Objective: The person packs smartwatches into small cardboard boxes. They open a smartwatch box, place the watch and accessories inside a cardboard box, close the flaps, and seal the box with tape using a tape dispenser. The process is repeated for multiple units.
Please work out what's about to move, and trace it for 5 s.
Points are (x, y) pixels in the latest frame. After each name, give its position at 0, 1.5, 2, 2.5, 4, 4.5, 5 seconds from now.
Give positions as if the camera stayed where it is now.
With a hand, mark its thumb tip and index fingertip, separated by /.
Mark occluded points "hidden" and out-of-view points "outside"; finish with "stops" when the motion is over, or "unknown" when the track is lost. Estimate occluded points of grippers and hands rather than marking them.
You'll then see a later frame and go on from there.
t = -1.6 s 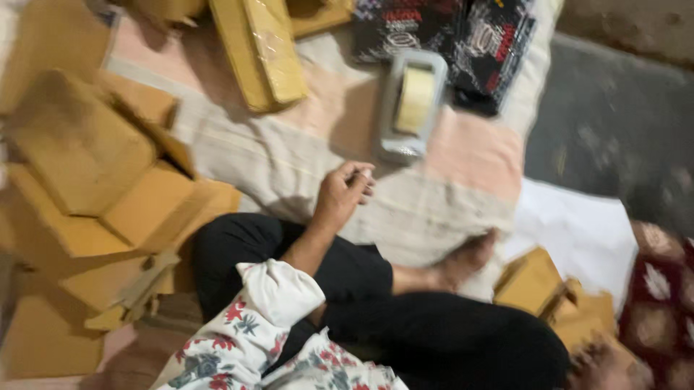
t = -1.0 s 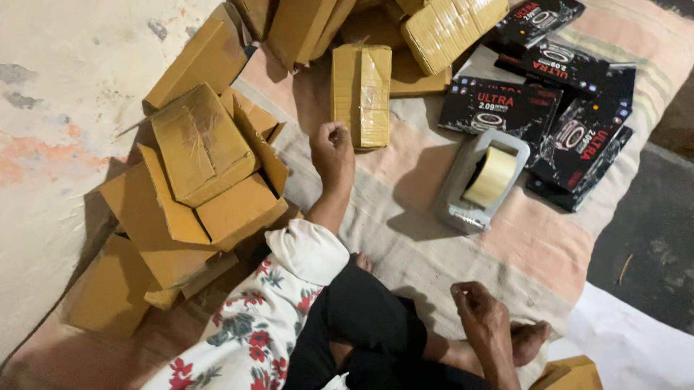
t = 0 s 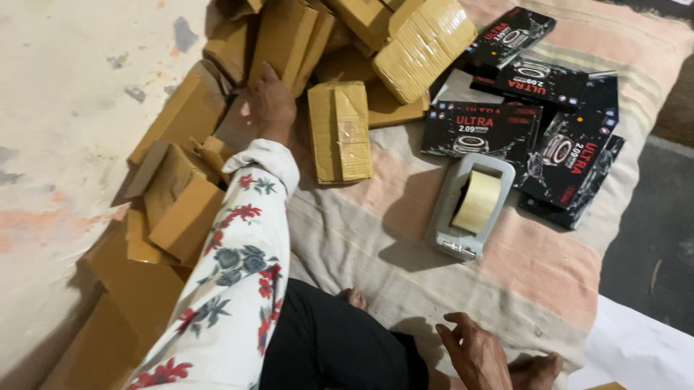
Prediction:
small taped brown cardboard box: (281, 43) (453, 308) (452, 293) (494, 270) (511, 270) stops
black ULTRA smartwatch box cover: hidden hidden hidden hidden (414, 204) (429, 246) (420, 262)
left hand: (285, 89)/(260, 61) (409, 311)/(445, 254) (418, 303)/(421, 230) (417, 247)/(413, 222) (412, 205)/(412, 196) (446, 272)/(421, 221) (435, 256)/(423, 228)
right hand: (441, 328)/(450, 318) (495, 295)/(499, 270) (476, 312)/(479, 292) (488, 299)/(502, 314) (437, 244)/(442, 237) (447, 280)/(421, 263) (428, 278)/(422, 259)

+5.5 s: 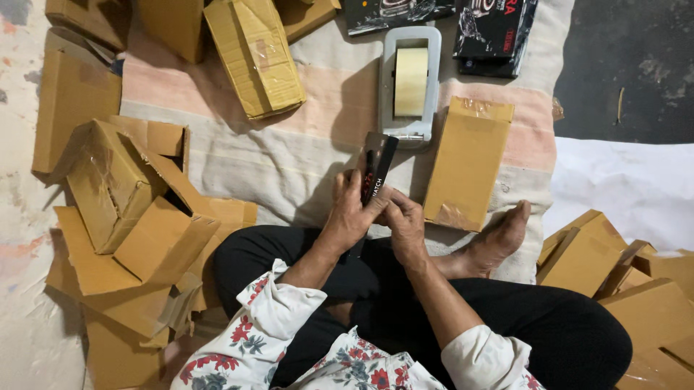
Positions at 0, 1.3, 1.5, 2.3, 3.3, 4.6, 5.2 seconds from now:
black ULTRA smartwatch box cover: (372, 184) (367, 187) (361, 185) (348, 173) (301, 141) (271, 171) (271, 171)
white plastic tray: hidden hidden (389, 185) (380, 184) (379, 171) (365, 187) (308, 120)
black watch straps: hidden hidden hidden (394, 190) hidden hidden (338, 213)
small white paper leaflet: hidden hidden hidden hidden (339, 159) (322, 149) hidden
left hand: (384, 190)/(360, 154) (374, 212)/(349, 149) (372, 210)/(344, 146) (350, 184)/(362, 150) (319, 152)/(300, 127) (352, 166)/(365, 163) (289, 108)/(296, 107)
right hand: (386, 198)/(373, 191) (387, 202)/(379, 177) (398, 196)/(389, 172) (390, 193)/(390, 186) (386, 207)/(391, 178) (401, 216)/(380, 201) (405, 201)/(399, 189)

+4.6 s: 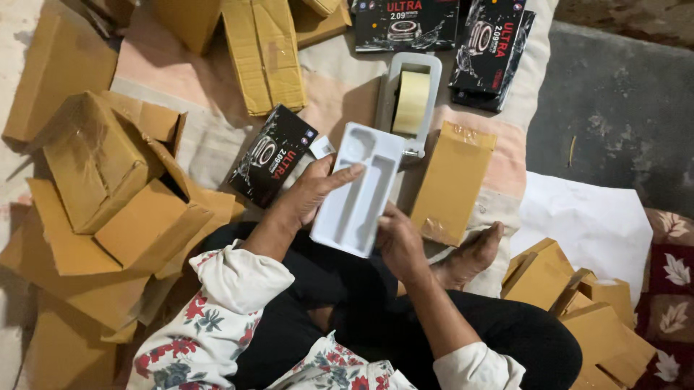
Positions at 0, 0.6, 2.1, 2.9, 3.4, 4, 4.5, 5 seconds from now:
white plastic tray: (358, 190) (312, 118) (332, 135) (339, 142) stops
smartwatch body: hidden hidden (394, 179) (405, 182) (441, 209) (412, 210) (397, 203) (389, 201)
left hand: (350, 167)/(361, 166) (296, 103)/(300, 104) (316, 122)/(324, 126) (324, 132)/(331, 128) stops
right hand: (389, 221)/(369, 205) (394, 207)/(388, 195) (455, 175)/(403, 163) (444, 176)/(414, 170) (501, 181)/(431, 147) (421, 171)/(393, 200) (381, 207)/(391, 196) (403, 207)/(391, 175)

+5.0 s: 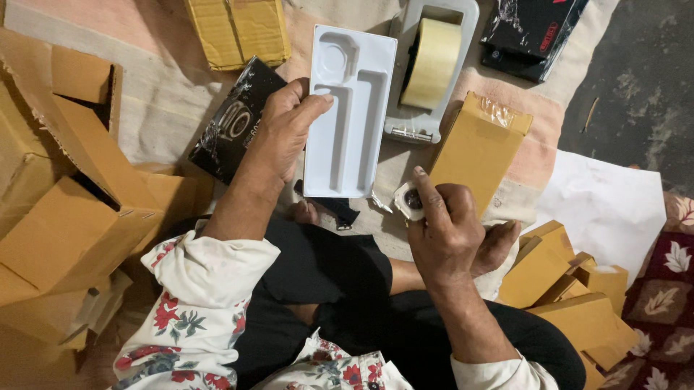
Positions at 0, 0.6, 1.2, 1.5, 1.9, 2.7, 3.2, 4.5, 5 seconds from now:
white plastic tray: (348, 112) (349, 120) (367, 145) (365, 145) (364, 141) stops
smartwatch body: (411, 200) (411, 185) (430, 176) (439, 171) (427, 183) (402, 217) (423, 219) (441, 224) (439, 224)
left hand: (329, 98)/(335, 92) (332, 105)/(338, 101) (348, 131)/(354, 120) (349, 132)/(362, 113) (347, 127)/(359, 103) stops
right hand: (425, 205)/(420, 171) (423, 184)/(409, 182) (443, 183)/(439, 172) (434, 190)/(448, 147) (448, 183)/(409, 181) (386, 214)/(394, 203) (401, 209)/(412, 196) (495, 189)/(409, 223) (488, 189)/(409, 224)

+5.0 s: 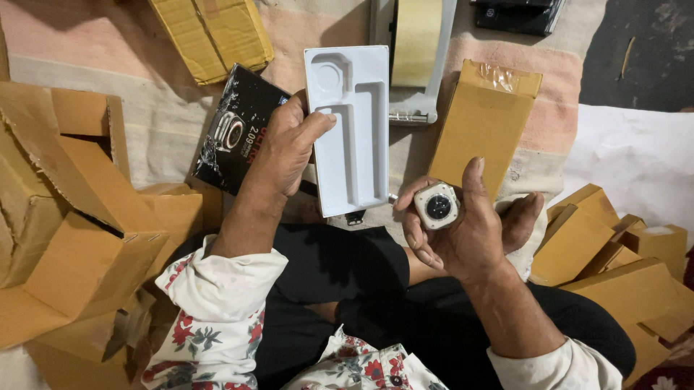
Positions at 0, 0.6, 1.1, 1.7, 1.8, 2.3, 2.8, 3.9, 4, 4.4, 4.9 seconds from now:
white plastic tray: (349, 130) (348, 130) (351, 128) (353, 131) (352, 131) (357, 137) (381, 209) (384, 208) (385, 210) (288, 105) (314, 114)
smartwatch body: (437, 206) (430, 197) (412, 181) (407, 176) (408, 177) (423, 178) (425, 169) (412, 159) (413, 153) (257, 47) (289, 58)
white charging cable: (393, 198) (393, 198) (393, 198) (393, 198) (393, 198) (393, 198) (393, 198) (393, 198) (393, 198) (393, 198) (372, 169)
left hand: (331, 116)/(341, 96) (332, 116)/(340, 96) (333, 116)/(343, 95) (337, 107)/(348, 96) (336, 107)/(347, 96) (344, 117)/(353, 107) (383, 190)/(388, 172) (389, 187)/(417, 156) (397, 181)/(417, 155) (250, 66)/(266, 69) (281, 65)/(296, 73)
right hand: (486, 161)/(406, 210) (459, 164)/(397, 184) (471, 154)/(411, 159) (428, 171)/(415, 148) (431, 172)/(416, 152) (416, 189)/(431, 160) (427, 178)/(443, 153) (411, 176)/(421, 153) (414, 176)/(422, 149) (427, 167)/(426, 155) (390, 185)/(403, 180)

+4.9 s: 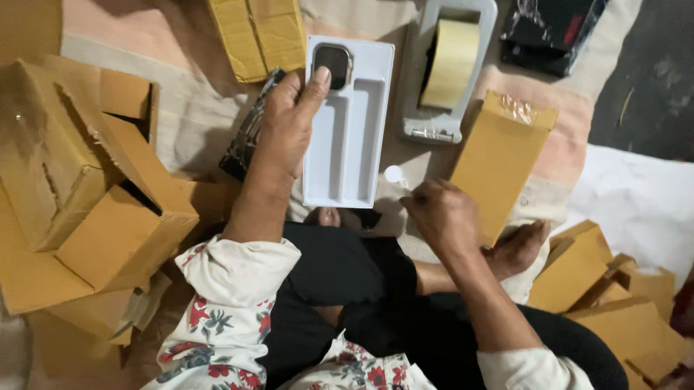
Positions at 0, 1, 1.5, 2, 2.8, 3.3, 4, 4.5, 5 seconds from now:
white plastic tray: (347, 121) (410, 164) (414, 164) (392, 153) (275, 103) (306, 115) (340, 131) (338, 134) (333, 126)
smartwatch body: (332, 66) (395, 119) (397, 119) (373, 104) (209, 58) (262, 63) (314, 81) (312, 85) (306, 75)
white charging cable: (399, 180) (389, 180) (387, 179) (362, 187) (255, 127) (297, 151) (323, 168) (318, 170) (315, 164)
black watch straps: (367, 217) (367, 217) (367, 217) (367, 217) (342, 207) (377, 200) (405, 174) (401, 192) (394, 205)
left hand: (325, 72)/(334, 81) (390, 129)/(396, 136) (391, 131)/(396, 138) (368, 114)/(377, 115) (194, 66)/(205, 44) (251, 74)/(266, 66) (304, 87)/(318, 87) (305, 88)/(316, 87) (295, 83)/(306, 80)
right hand: (405, 199)/(418, 195) (391, 208)/(411, 207) (402, 204)/(409, 207) (430, 194)/(428, 203) (372, 223)/(385, 203) (395, 212)/(404, 196) (396, 204)/(403, 195) (402, 196)/(418, 184) (416, 192)/(402, 177)

